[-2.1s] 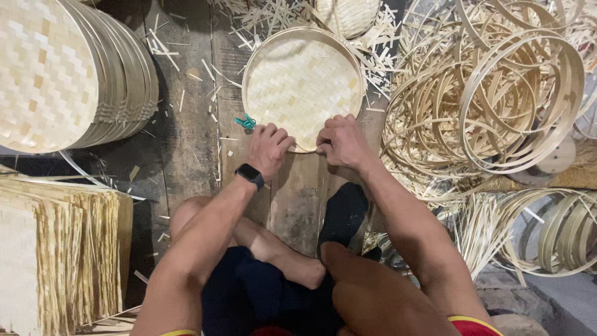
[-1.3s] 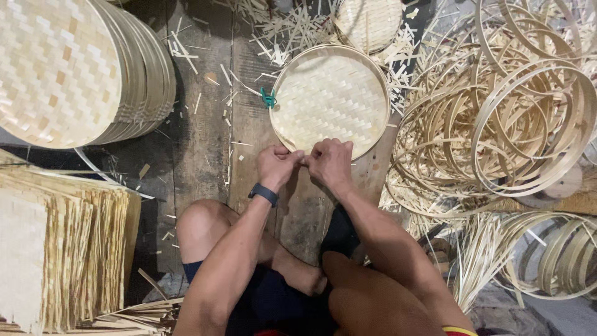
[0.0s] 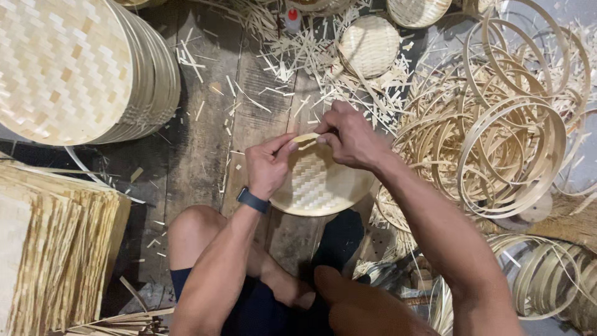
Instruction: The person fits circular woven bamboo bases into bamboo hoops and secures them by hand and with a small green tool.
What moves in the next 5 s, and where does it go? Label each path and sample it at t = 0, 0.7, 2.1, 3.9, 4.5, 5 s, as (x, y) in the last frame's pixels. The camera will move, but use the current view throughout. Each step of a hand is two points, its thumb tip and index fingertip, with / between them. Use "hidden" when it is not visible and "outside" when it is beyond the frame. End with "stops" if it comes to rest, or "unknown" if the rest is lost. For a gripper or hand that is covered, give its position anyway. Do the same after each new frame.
round woven bamboo tray: (319, 175) (321, 174) (316, 174) (318, 176) (306, 155) (359, 227)
bamboo hoop: (511, 157) (511, 157) (511, 157) (511, 157) (533, 162) (462, 205)
left hand: (294, 143)/(294, 132) (304, 131)/(304, 123) (308, 136)/(305, 122) (266, 144)/(255, 126) (262, 174)/(252, 164) (389, 244)/(398, 234)
right hand: (321, 140)/(322, 136) (322, 127)/(328, 127) (320, 131)/(326, 124) outside (484, 188)/(484, 192) (447, 256)/(466, 243)

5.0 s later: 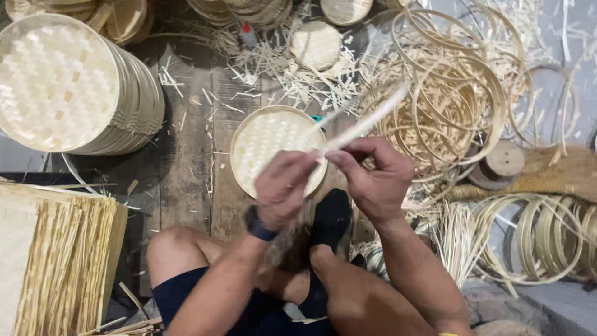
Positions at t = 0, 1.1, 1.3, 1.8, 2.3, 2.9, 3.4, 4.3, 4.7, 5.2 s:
round woven bamboo tray: (278, 152) (275, 156) (274, 155) (273, 153) (268, 154) (266, 145) (266, 140) (267, 138) (268, 132) (267, 132)
small green clip: (318, 119) (318, 119) (313, 118) (307, 102) (262, 95) (193, 97) stops
bamboo hoop: (359, 121) (276, 157) (275, 156) (275, 156) (270, 157) (268, 148) (268, 143) (270, 140) (270, 135) (270, 135)
left hand: (310, 166)/(310, 150) (249, 118)/(249, 113) (250, 116)/(250, 113) (252, 116)/(251, 112) (250, 116)/(251, 111) (241, 191)/(241, 180) (246, 184)/(241, 178) (241, 185)/(242, 178) (252, 179)/(247, 176) (256, 181)/(249, 177)
right hand: (342, 149)/(358, 139) (322, 123)/(325, 110) (322, 119)/(323, 109) (313, 114)/(316, 101) (278, 109)/(279, 103) (284, 190)/(289, 185) (286, 185)/(287, 182) (305, 191)/(301, 181) (281, 180)/(283, 176) (276, 187)/(281, 172)

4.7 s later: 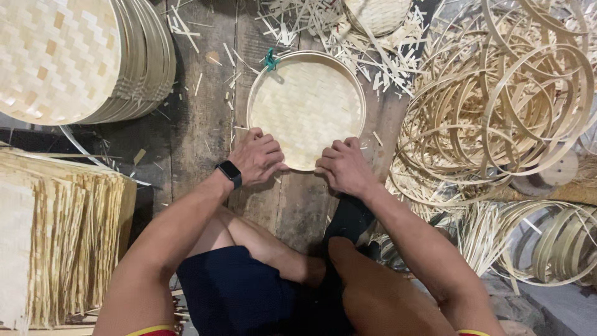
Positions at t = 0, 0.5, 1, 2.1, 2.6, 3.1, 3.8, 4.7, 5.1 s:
round woven bamboo tray: (306, 111) (304, 109) (305, 103) (309, 96) (304, 98) (300, 104) (306, 110) (299, 90) (304, 94)
bamboo hoop: (306, 111) (304, 109) (305, 103) (309, 96) (304, 98) (300, 104) (306, 110) (299, 90) (304, 94)
left hand: (283, 166)/(276, 161) (285, 167)/(277, 160) (288, 168)/(278, 156) (290, 157)/(290, 152) (287, 162)/(284, 153) (298, 169)/(287, 162) (304, 170)/(290, 162) (300, 161)/(294, 155) (287, 162)/(284, 154)
right hand: (316, 171)/(319, 166) (308, 177)/(315, 159) (301, 172)/(303, 165) (312, 158)/(314, 154) (311, 161)/(314, 157) (314, 46)/(335, 48) (274, 61)/(292, 53) (293, 152)/(301, 137) (299, 162)/(304, 159)

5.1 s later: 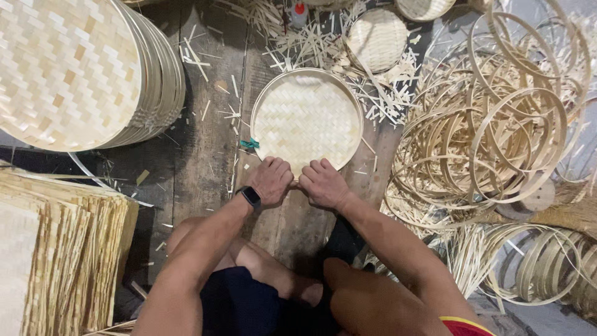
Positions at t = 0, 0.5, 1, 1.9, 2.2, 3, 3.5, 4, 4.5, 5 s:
left hand: (289, 186)/(286, 179) (288, 185)/(285, 180) (284, 185)/(287, 180) (297, 180)/(296, 176) (295, 181)/(291, 178) (281, 185)/(282, 175) (283, 179)/(283, 173) (285, 175)/(287, 171) (278, 165)/(283, 157) (274, 161)/(277, 151)
right hand: (300, 188)/(306, 184) (305, 189)/(310, 184) (314, 184)/(315, 181) (313, 181)/(318, 172) (310, 187)/(317, 175) (291, 185)/(298, 179) (292, 179)/(300, 175) (299, 173)/(299, 169) (298, 173)/(304, 169) (300, 175)/(306, 170)

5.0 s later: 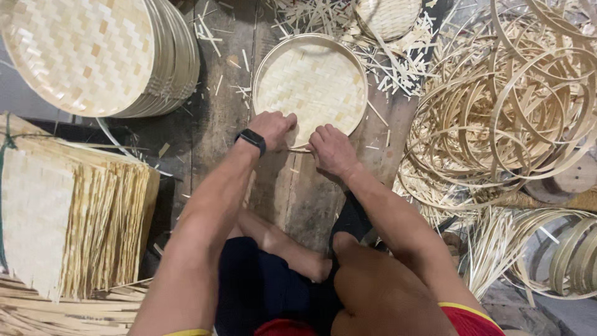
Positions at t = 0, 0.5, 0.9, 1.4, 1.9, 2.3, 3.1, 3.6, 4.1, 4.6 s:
round woven bamboo tray: (310, 92) (305, 92) (306, 90) (302, 94) (312, 141) (318, 107) (320, 132) (319, 135) (307, 137) (286, 122)
small green clip: (253, 121) (253, 121) (253, 121) (253, 121) (253, 121) (253, 121) (253, 121) (298, 102) (334, 87) (393, 93)
bamboo hoop: (310, 92) (305, 92) (306, 90) (302, 94) (312, 141) (318, 107) (320, 132) (319, 135) (307, 137) (286, 122)
left hand: (285, 137)/(289, 127) (299, 146)/(302, 144) (296, 151)/(303, 147) (302, 153)/(305, 150) (308, 155)/(303, 144) (306, 159)/(304, 151) (296, 99)/(295, 88) (302, 95)/(296, 92) (263, 137)/(255, 126) (316, 170)/(317, 163)
right hand: (309, 149)/(316, 144) (312, 150)/(319, 144) (334, 144)/(336, 137) (326, 149)/(326, 137) (315, 161)/(324, 146) (324, 162)/(330, 157) (307, 87)/(314, 75) (312, 96)/(319, 86) (340, 101)/(348, 88) (336, 88)/(339, 86)

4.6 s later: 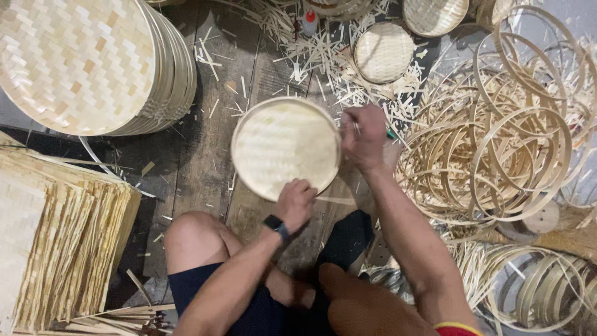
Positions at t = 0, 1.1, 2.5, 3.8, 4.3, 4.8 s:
round woven bamboo tray: (286, 149) (303, 157) (311, 162) (277, 136) (277, 138) (279, 132)
bamboo hoop: (286, 149) (303, 157) (311, 162) (277, 136) (277, 138) (279, 132)
left hand: (312, 197)/(312, 191) (313, 150)/(307, 136) (264, 176)/(259, 175) (311, 181)/(304, 183) (296, 191)/(295, 186) (297, 184)/(290, 186)
right hand: (338, 123)/(341, 120) (346, 149)/(353, 134) (360, 154)/(362, 147) (322, 157)/(336, 158) (314, 188)/(316, 175) (309, 183)/(315, 173)

